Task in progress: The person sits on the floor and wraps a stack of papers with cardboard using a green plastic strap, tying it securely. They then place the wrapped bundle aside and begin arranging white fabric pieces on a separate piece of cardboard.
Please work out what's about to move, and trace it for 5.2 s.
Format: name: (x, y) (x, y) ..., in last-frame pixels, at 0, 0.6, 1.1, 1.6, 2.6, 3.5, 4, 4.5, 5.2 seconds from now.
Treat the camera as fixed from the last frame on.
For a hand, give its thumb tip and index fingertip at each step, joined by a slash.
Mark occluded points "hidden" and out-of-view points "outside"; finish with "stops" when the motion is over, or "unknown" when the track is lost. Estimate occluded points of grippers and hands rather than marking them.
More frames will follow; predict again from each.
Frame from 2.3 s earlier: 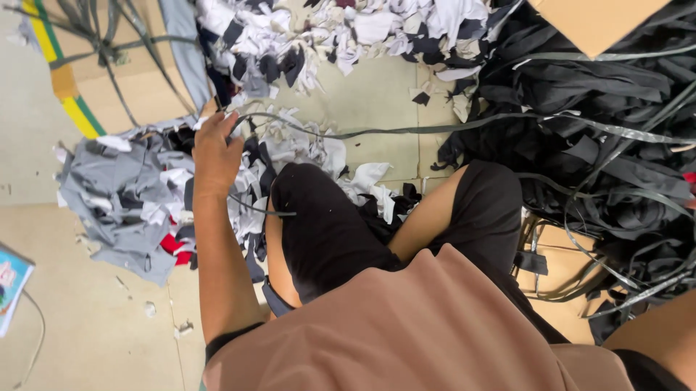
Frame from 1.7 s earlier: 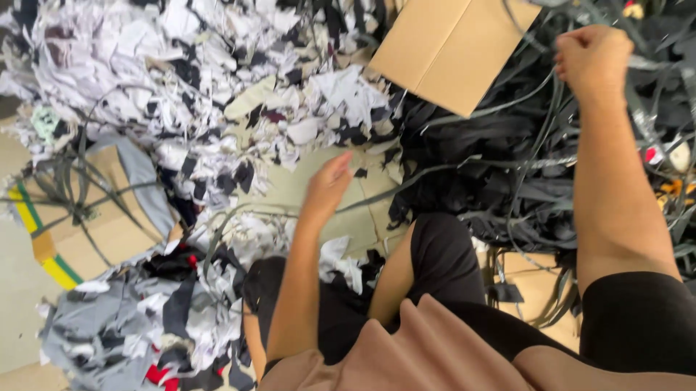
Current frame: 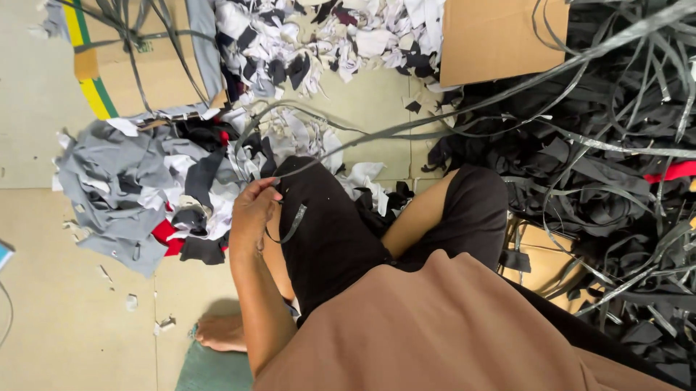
brown cardboard sheet: (502, 38) (502, 38) (502, 38) (502, 38) (502, 38) (464, 80) (394, 125) (392, 125) (386, 116)
green plastic strap: (419, 123) (330, 128) (341, 192) (359, 152) (369, 136) (385, 215) stops
left hand: (272, 190)/(276, 180) (313, 245)/(316, 257) (330, 166)/(322, 158) (362, 170)/(354, 156) (368, 152)/(364, 132) (367, 115)/(367, 116) (345, 144)/(313, 139) (364, 168)/(352, 142) (361, 175)/(352, 144)

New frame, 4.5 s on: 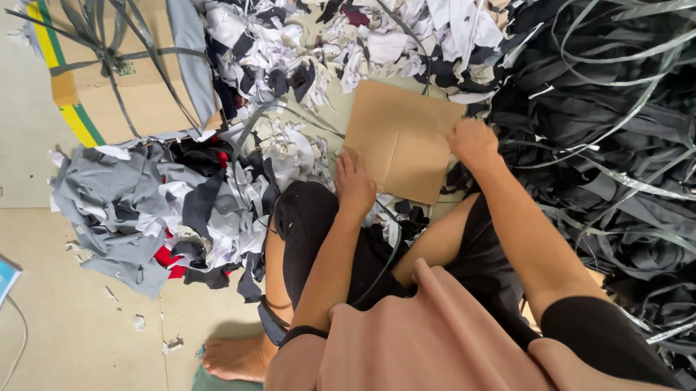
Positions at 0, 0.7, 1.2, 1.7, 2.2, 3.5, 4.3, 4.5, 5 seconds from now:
bunch of black fabric strips: hidden hidden hidden hidden hidden (470, 293) (474, 273) (473, 273) (475, 268)
left hand: (372, 182)/(359, 154) (368, 191)/(358, 157) (375, 182)/(371, 148) (372, 191)/(370, 153) (373, 166)/(365, 146) (376, 200)/(377, 177) (370, 228)/(374, 206) (328, 239)/(334, 214) (197, 298)/(184, 282)
right hand: (456, 127)/(461, 138) (394, 115)/(419, 79) (374, 162)/(380, 123) (398, 194)/(387, 159) (398, 257)/(384, 229) (484, 315)/(483, 296) (456, 296)/(470, 273) (450, 315)/(456, 301) (222, 243)/(215, 233)

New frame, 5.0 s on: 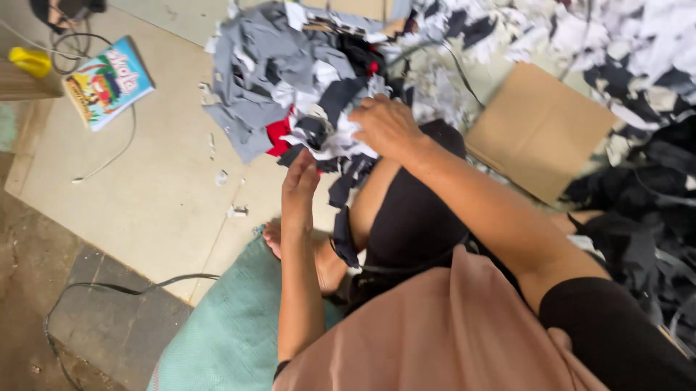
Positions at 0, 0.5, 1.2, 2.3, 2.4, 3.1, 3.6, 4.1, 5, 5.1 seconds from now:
bunch of white and dark fabric scraps: (337, 114) (328, 161) (303, 147) (312, 168) stops
curved white fabric piece: hidden hidden hidden (329, 152) (384, 171) (626, 216) (655, 177) (625, 153) (685, 173) outside
curved white fabric piece: hidden hidden hidden (336, 167) (385, 184) (614, 202) (637, 164) (611, 115) (588, 156) (563, 144)
left hand: (313, 169)/(305, 152) (310, 167)/(297, 153) (275, 182)/(257, 145) (313, 161)/(306, 138) (363, 163)/(364, 142) (607, 171)/(597, 168) (624, 153)/(627, 147) (603, 147)/(591, 124) (564, 118)/(569, 110) (546, 115)/(544, 101)
right hand: (355, 135)/(354, 123) (326, 210)/(317, 206) (337, 149)/(339, 136) (349, 115)/(338, 120) (390, 150)/(384, 137) outside (651, 217)/(655, 212) (636, 148)/(626, 147) outside outside

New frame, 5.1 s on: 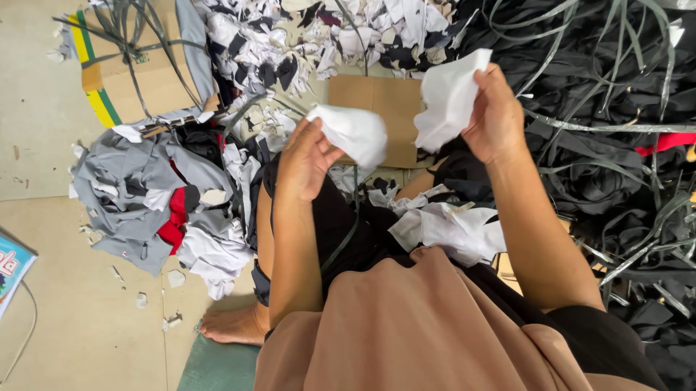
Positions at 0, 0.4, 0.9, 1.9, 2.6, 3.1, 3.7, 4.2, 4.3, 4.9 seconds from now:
curved white fabric piece: (448, 100) (427, 137) (372, 185) (357, 75) (380, 98) stops
curved white fabric piece: (352, 134) (317, 126) (284, 106) (283, 115) (310, 96) (347, 99) (367, 134) stops
left hand: (319, 124)/(324, 110) (297, 129)/(301, 120) (277, 121)/(279, 114) (285, 134)/(290, 125) (312, 121)/(318, 108) (314, 120)/(312, 117) (343, 162)/(334, 155) (339, 149)/(336, 144) (336, 151)/(335, 144) (312, 138)/(313, 130)
right hand: (480, 78)/(476, 79) (419, 123)/(419, 117) (365, 177)/(352, 160) (386, 71)/(402, 53) (348, 107)/(343, 106) (397, 119)/(400, 110) (405, 158)/(406, 143) (388, 158)/(384, 158) (384, 156)/(379, 155) (341, 152)/(346, 153)

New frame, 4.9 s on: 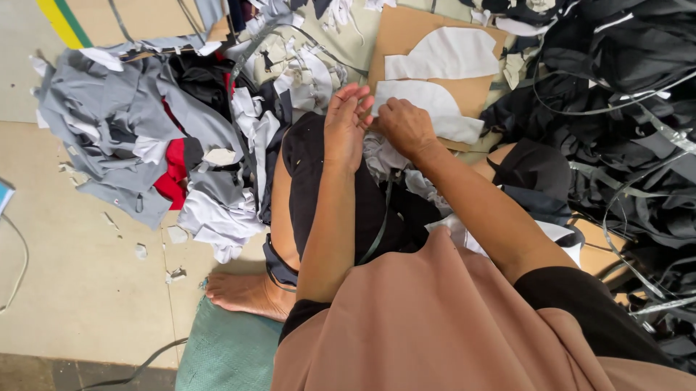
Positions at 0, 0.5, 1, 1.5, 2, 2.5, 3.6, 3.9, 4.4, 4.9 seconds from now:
curved white fabric piece: (448, 55) (451, 51) (438, 62) (431, 61) stops
curved white fabric piece: (428, 109) (399, 109) (399, 109) (399, 109) (408, 122) (404, 111) stops
long white fabric piece: hidden hidden hidden hidden hidden (477, 229) (462, 180) (453, 170) (486, 136) (489, 97)
left hand: (353, 99)/(356, 88) (352, 98)/(355, 85) (348, 94)/(350, 81) (351, 93)/(352, 83) (386, 126)/(394, 111) (392, 138)/(399, 127) (451, 176)/(455, 164) (450, 170)/(456, 157) (433, 155)/(439, 147) (450, 150)/(455, 148)
right hand: (383, 115)/(389, 119) (409, 79)/(414, 83) (387, 72)/(394, 76) (469, 92)/(461, 89) (426, 138)/(420, 135) (483, 214)/(480, 207) (464, 177)/(472, 172) (452, 184)/(467, 159) (536, 104)/(533, 101) (515, 32)/(514, 37)

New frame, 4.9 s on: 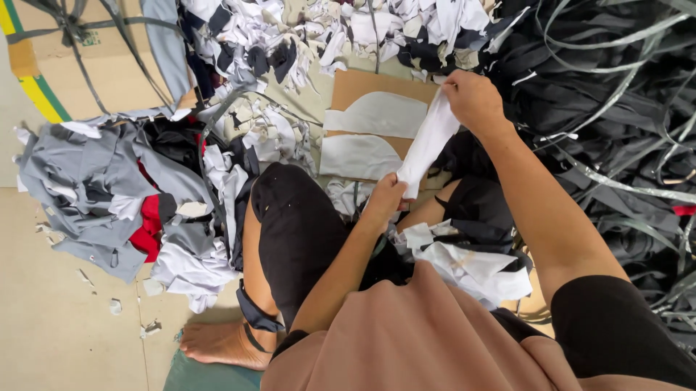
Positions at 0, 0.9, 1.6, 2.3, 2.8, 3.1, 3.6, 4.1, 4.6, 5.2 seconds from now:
long white fabric piece: (431, 139) (415, 127) stops
tapered white fabric piece: (473, 272) (473, 272) (461, 270) (492, 288) (547, 285) (532, 226) (420, 177) (500, 310) (464, 239) (451, 174)
left hand: (403, 187)/(409, 184) (394, 181)/(402, 187) (441, 222)/(451, 217) (478, 289)/(494, 279) (471, 292)/(466, 294) (437, 227)/(445, 225) (349, 162)/(356, 163) (408, 279)/(431, 240) (391, 238)/(421, 201) (387, 167)/(390, 162)
right hand: (447, 85)/(447, 88) (453, 110)/(446, 102) (489, 277)/(485, 266) (547, 295)/(525, 279) (623, 269)/(608, 264) (597, 242)/(610, 219) (468, 184)/(462, 169) (518, 334)/(498, 322) (507, 278)/(499, 265) (483, 177)/(477, 155)

